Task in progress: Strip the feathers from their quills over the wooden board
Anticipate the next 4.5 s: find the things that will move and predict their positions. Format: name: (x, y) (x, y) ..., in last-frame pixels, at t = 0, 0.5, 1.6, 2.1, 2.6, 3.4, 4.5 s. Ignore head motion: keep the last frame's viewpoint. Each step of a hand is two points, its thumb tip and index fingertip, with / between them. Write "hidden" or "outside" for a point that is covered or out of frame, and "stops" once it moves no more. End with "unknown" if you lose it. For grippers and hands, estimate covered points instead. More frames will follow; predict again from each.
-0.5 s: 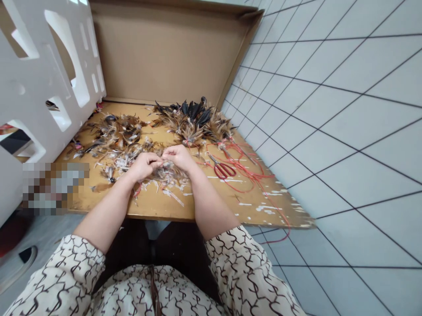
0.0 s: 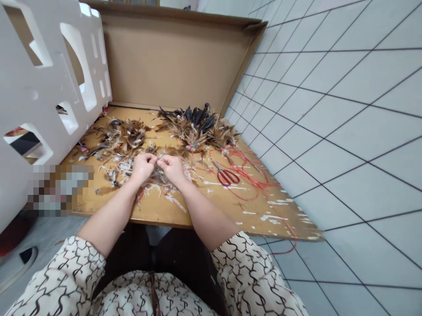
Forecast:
small brown feather tuft: (157, 163) (158, 162) (165, 158) (165, 158) (165, 159) (164, 159) (162, 162)
left hand: (156, 158)/(157, 163) (154, 161)/(157, 164) (162, 160)/(165, 162) (164, 161)/(164, 162) (168, 162)/(164, 161) (167, 161)/(162, 161) (158, 163)/(162, 164)
right hand: (157, 161)/(160, 167) (158, 159)/(159, 165) (166, 150)/(170, 155) (166, 152)/(171, 155) (167, 151)/(170, 155) (165, 152)/(168, 156) (164, 156)/(168, 158)

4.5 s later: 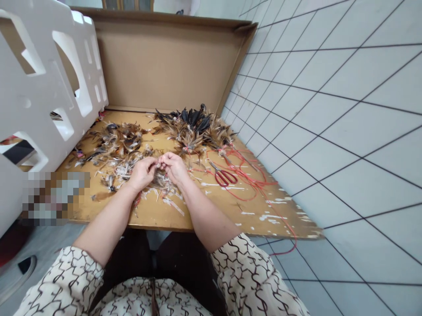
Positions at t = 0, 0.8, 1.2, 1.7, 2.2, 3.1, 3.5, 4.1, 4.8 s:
right hand: (160, 159)/(164, 161) (157, 158)/(161, 163) (155, 165)/(157, 163) (155, 168)/(155, 165) (155, 171)/(154, 171) (154, 166)/(157, 165) (156, 165)/(160, 164) (154, 168)/(156, 163) (157, 167)/(156, 167)

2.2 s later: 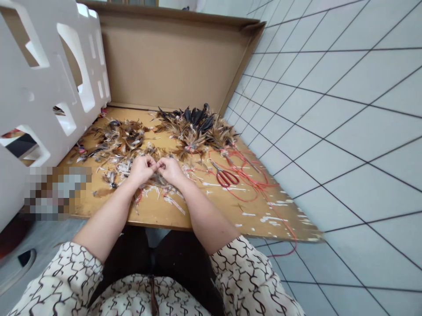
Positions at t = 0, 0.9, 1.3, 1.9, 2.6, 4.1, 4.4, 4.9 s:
left hand: (159, 164)/(155, 168) (154, 162)/(156, 164) (158, 165)/(157, 168) (157, 166)/(155, 160) (157, 169)/(158, 163) (156, 159)/(153, 159) (156, 156)/(153, 158) (158, 160)/(155, 160)
right hand: (157, 169)/(156, 169) (157, 164)/(160, 163) (158, 163)/(163, 162) (156, 166)/(159, 161) (160, 165)/(158, 165) (160, 162)/(163, 161) (159, 164)/(159, 162) (157, 164)/(157, 161)

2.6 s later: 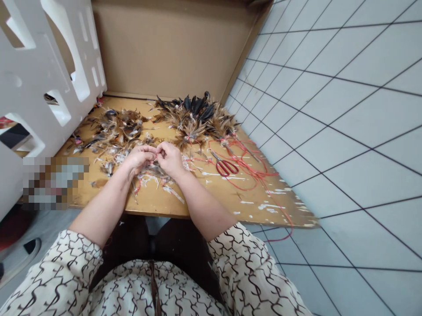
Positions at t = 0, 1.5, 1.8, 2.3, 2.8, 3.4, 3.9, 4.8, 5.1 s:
small brown feather tuft: (157, 156) (158, 153) (155, 152) (153, 152) (154, 152) (151, 152) (153, 151) (162, 150) (171, 147)
left hand: (156, 158)/(157, 152) (155, 148)/(152, 148) (155, 146)/(152, 147) (157, 150)/(154, 149) (159, 150)/(154, 149) (154, 149)/(149, 150) (158, 147)/(152, 148) (163, 153)/(155, 150) (160, 149)/(154, 148)
right hand: (159, 155)/(157, 155) (160, 152)/(162, 151) (158, 154)/(158, 151) (157, 154)/(156, 151) (156, 155)/(155, 150) (154, 157)/(155, 151) (152, 147)/(158, 152) (157, 150)/(164, 152) (170, 139)/(174, 143)

